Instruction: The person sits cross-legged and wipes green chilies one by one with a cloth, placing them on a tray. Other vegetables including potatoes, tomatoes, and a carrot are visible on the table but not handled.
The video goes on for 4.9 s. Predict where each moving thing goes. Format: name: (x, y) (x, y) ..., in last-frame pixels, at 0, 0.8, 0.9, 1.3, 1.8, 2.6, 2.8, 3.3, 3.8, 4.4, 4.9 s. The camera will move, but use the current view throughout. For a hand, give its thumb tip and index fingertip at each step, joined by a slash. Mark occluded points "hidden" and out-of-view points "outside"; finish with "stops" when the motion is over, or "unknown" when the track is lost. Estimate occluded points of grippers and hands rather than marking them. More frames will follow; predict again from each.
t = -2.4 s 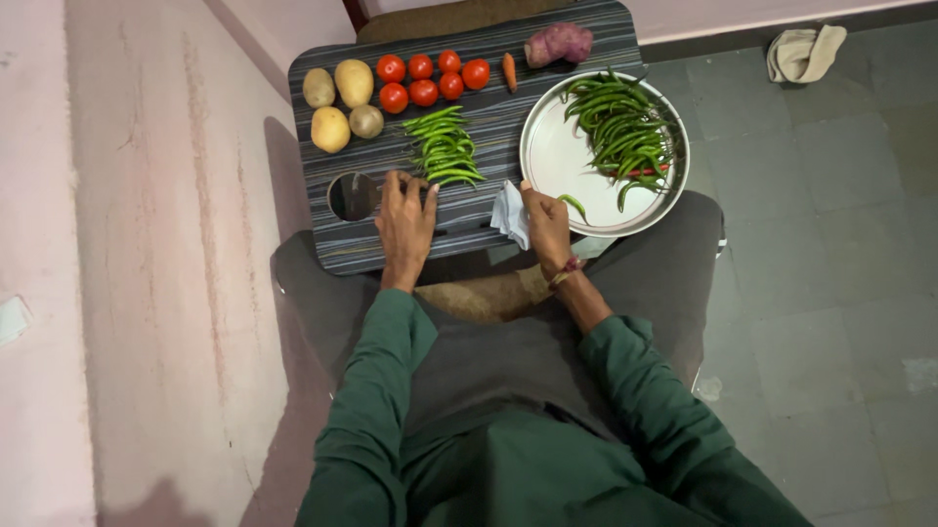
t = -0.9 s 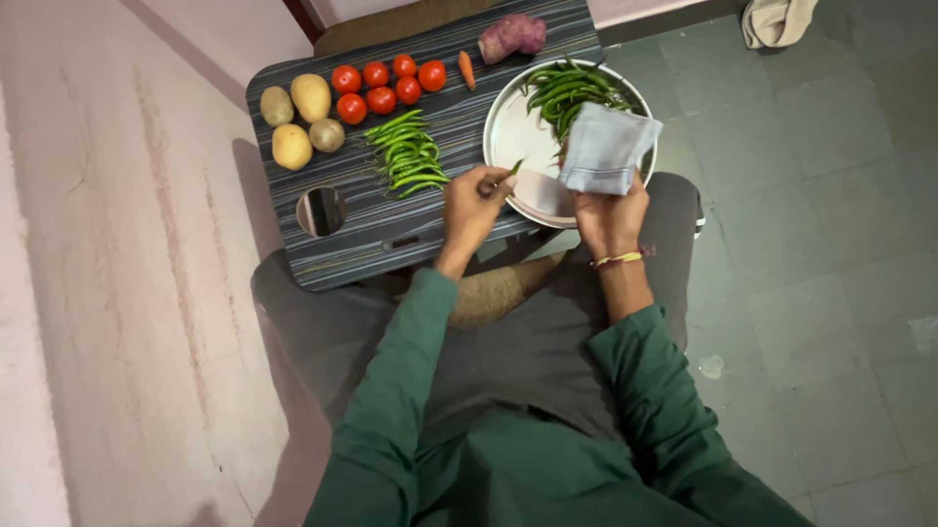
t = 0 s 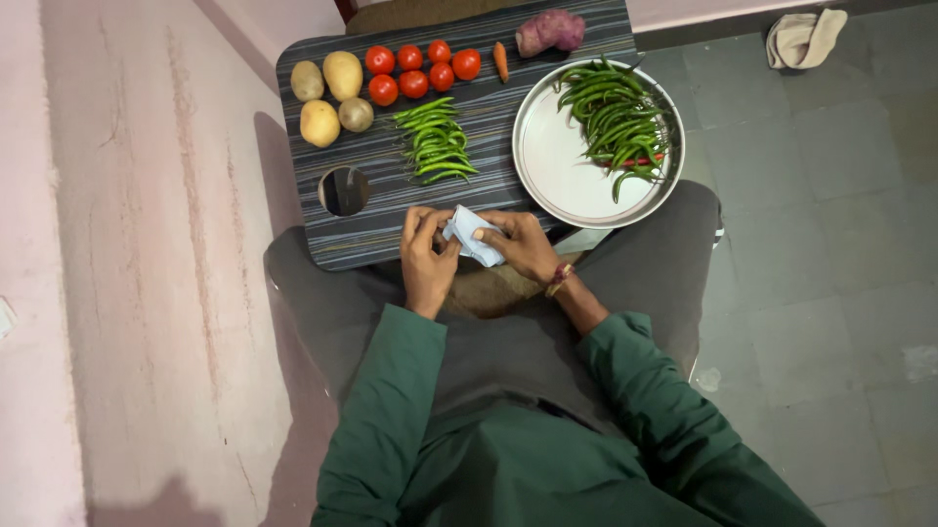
light blue cloth: (475, 236) (478, 229) (477, 233) (484, 221) (475, 241) (486, 212) (493, 208) (518, 190) (516, 196) (519, 201) (528, 221)
short green chili: hidden hidden hidden hidden hidden (464, 214) (463, 204) (461, 197) (443, 160) hidden hidden
left hand: (462, 232)/(453, 214) (454, 229)/(441, 227) (460, 235)/(451, 233) (461, 229)/(459, 221) (448, 239)/(455, 225) (462, 223)/(459, 212) (459, 220)/(458, 214) (451, 218)/(449, 209) (431, 165)/(423, 154) (440, 154)/(431, 144) (567, 127)/(564, 116)
right hand: (476, 234)/(470, 217) (474, 227)/(471, 215) (471, 232)/(473, 215) (481, 216)/(482, 205) (474, 239)/(469, 218) (483, 205)/(481, 199) (491, 202)/(485, 197) (520, 179)/(511, 179) (517, 186)/(510, 183) (533, 180)/(512, 182) (575, 189)/(519, 189)

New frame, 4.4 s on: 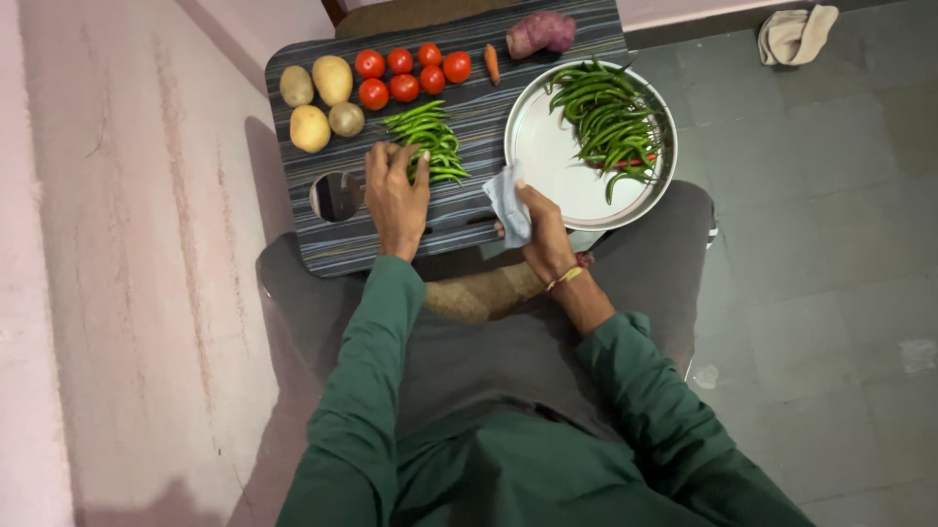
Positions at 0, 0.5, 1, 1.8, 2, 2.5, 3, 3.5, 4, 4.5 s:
light blue cloth: (509, 205) (518, 225) (482, 204) (512, 220) (512, 203) (514, 201) (524, 191) (484, 193) (463, 236) (470, 229)
long green chili: hidden hidden hidden (576, 132) (532, 152) (517, 158) (514, 147) (483, 195) (460, 209) (436, 224)
left hand: (427, 159)/(418, 149) (555, 130)/(551, 119) (589, 139)/(579, 133) (552, 143)/(554, 132) (509, 166)/(512, 158) (500, 173)/(505, 166) (496, 165)/(502, 156) (476, 227)/(476, 216) (433, 224)/(426, 209) (412, 226)/(415, 225)
right hand: (522, 184)/(501, 185) (564, 192)/(509, 192) (542, 200)/(509, 201) (547, 197)/(503, 194) (539, 191)/(498, 185) (541, 188)/(499, 185) (544, 185)/(514, 182) (512, 198)/(492, 185) (462, 237)/(460, 224) (468, 229)/(468, 220)

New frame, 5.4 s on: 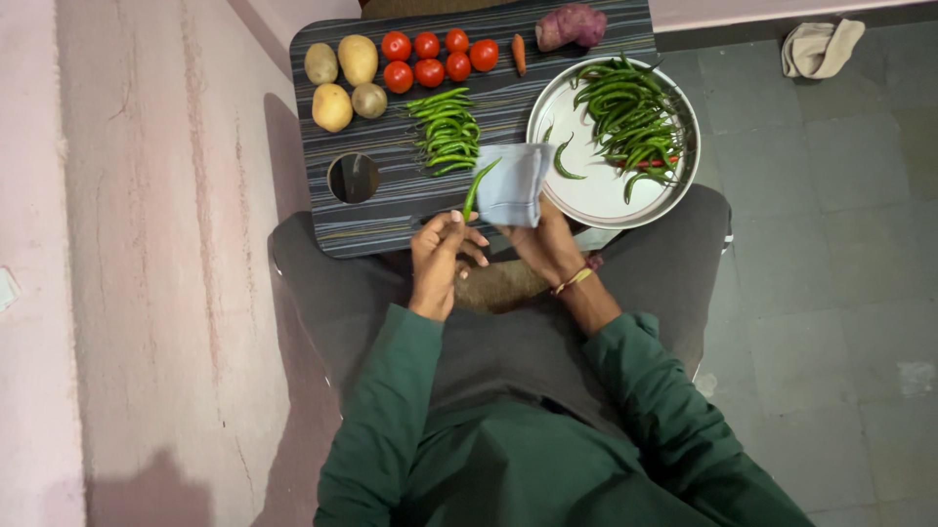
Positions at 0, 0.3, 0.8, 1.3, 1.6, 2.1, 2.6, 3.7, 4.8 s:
light blue cloth: (513, 183) (481, 214) (482, 213) (483, 212) (511, 187) (493, 198) (494, 206) (483, 215) (519, 174)
long green chili: (475, 187) hidden hidden hidden (490, 227) hidden hidden hidden (493, 217)
left hand: (459, 214)/(476, 218) (480, 223)/(489, 233) (480, 226)/(488, 230) (475, 232)/(485, 234) (485, 232)/(495, 248) (481, 226)/(491, 243) (479, 237)/(485, 242) (471, 240)/(480, 235) (482, 230)/(487, 238)
right hand: (523, 195)/(507, 178) (481, 225)/(479, 203) (481, 222)/(476, 206) (482, 220)/(479, 203) (507, 189)/(505, 181) (498, 207)/(489, 199) (491, 219)/(486, 197) (479, 228)/(477, 205) (520, 191)/(523, 177)

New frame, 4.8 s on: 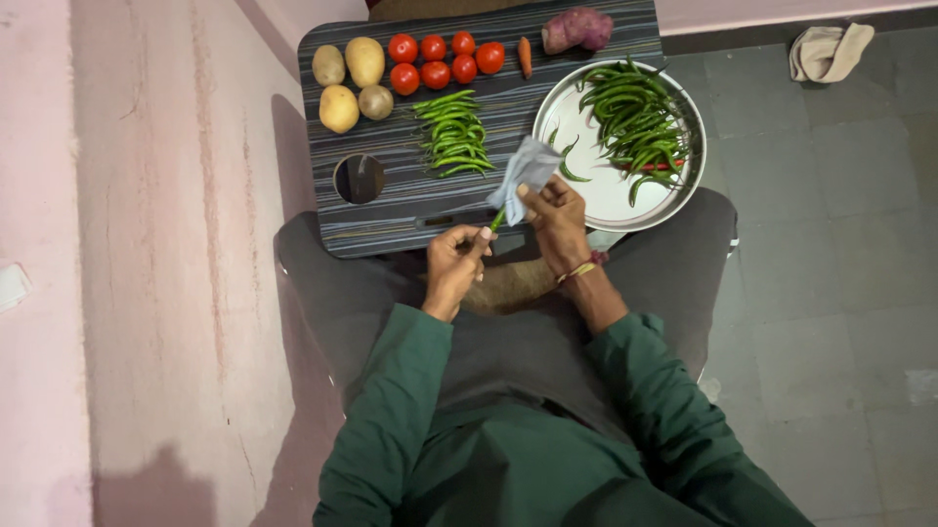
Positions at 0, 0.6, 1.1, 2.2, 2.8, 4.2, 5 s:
light blue cloth: (525, 177) (565, 184) (559, 189) (500, 239) (501, 276) (483, 219) (494, 215)
long green chili: (498, 220) (475, 183) (453, 146) hidden hidden hidden hidden
curved green chili: (566, 165) (566, 165) (566, 165) (566, 165) (570, 182) (485, 186) hidden
left hand: (488, 232)/(492, 240) (450, 196)/(450, 186) (431, 147)/(428, 139) (483, 122)/(477, 121) (574, 162)/(564, 147) (474, 225)/(474, 221) (476, 232)/(475, 232)
right hand: (526, 194)/(529, 180) (586, 165)/(561, 178) (578, 173)/(557, 187) (504, 237)/(499, 222) (499, 257)/(493, 233) (483, 235)/(487, 212) (489, 220)/(494, 200)

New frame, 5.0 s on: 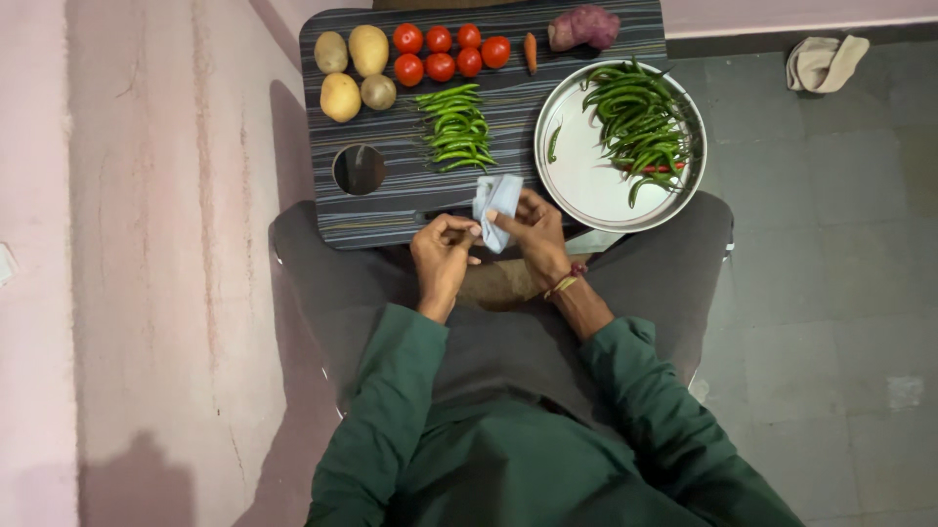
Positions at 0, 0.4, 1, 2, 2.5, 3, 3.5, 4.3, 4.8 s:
light blue cloth: (497, 209) (491, 221) (538, 177) (501, 203) (510, 194) (506, 198) (486, 205) (510, 196) (499, 195)
curved green chili: hidden hidden (493, 206) hidden hidden hidden (493, 180) (488, 192) (484, 199)
left hand: (478, 227)/(476, 226) (475, 224)/(472, 224) (468, 217)/(465, 218) (470, 224)/(473, 220) (470, 223)/(474, 219) (472, 221)/(472, 219) (472, 219)/(470, 216) (474, 223)/(471, 223) (462, 215)/(455, 219)
right hand: (491, 215)/(497, 194) (489, 230)/(491, 206) (550, 178)/(547, 169) (500, 208)/(503, 189) (509, 200)/(514, 178) (503, 205)/(509, 188) (486, 227)/(484, 200) (505, 200)/(513, 181) (505, 209)/(499, 190)

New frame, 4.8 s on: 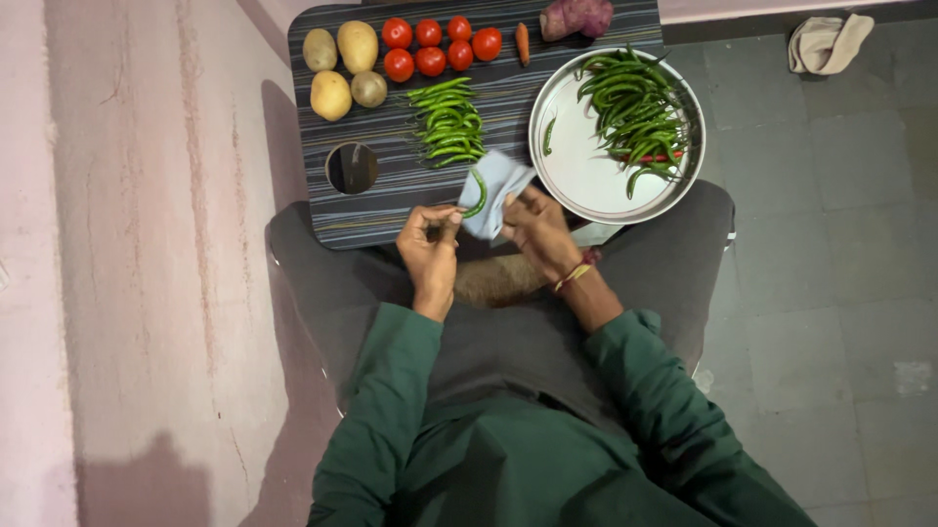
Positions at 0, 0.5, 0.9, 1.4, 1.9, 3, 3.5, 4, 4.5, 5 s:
light blue cloth: (495, 192) (505, 191) (561, 182) (527, 224) (529, 231) (522, 229) stops
curved green chili: (481, 196) (482, 195) (484, 194) (494, 201) (494, 199) (461, 146) (461, 138) (457, 133) hidden hidden
left hand: (459, 212)/(452, 217) (468, 223)/(468, 221) (469, 217)/(464, 217) (474, 227)/(474, 221) (473, 225)/(474, 216) (443, 167)/(438, 165) (445, 140)/(433, 138) (443, 133)/(428, 136) (432, 122)/(425, 121) (425, 125)/(420, 118)
right hand: (502, 205)/(496, 186) (502, 199)/(509, 180) (589, 169)/(564, 161) (518, 185)/(508, 206) stops

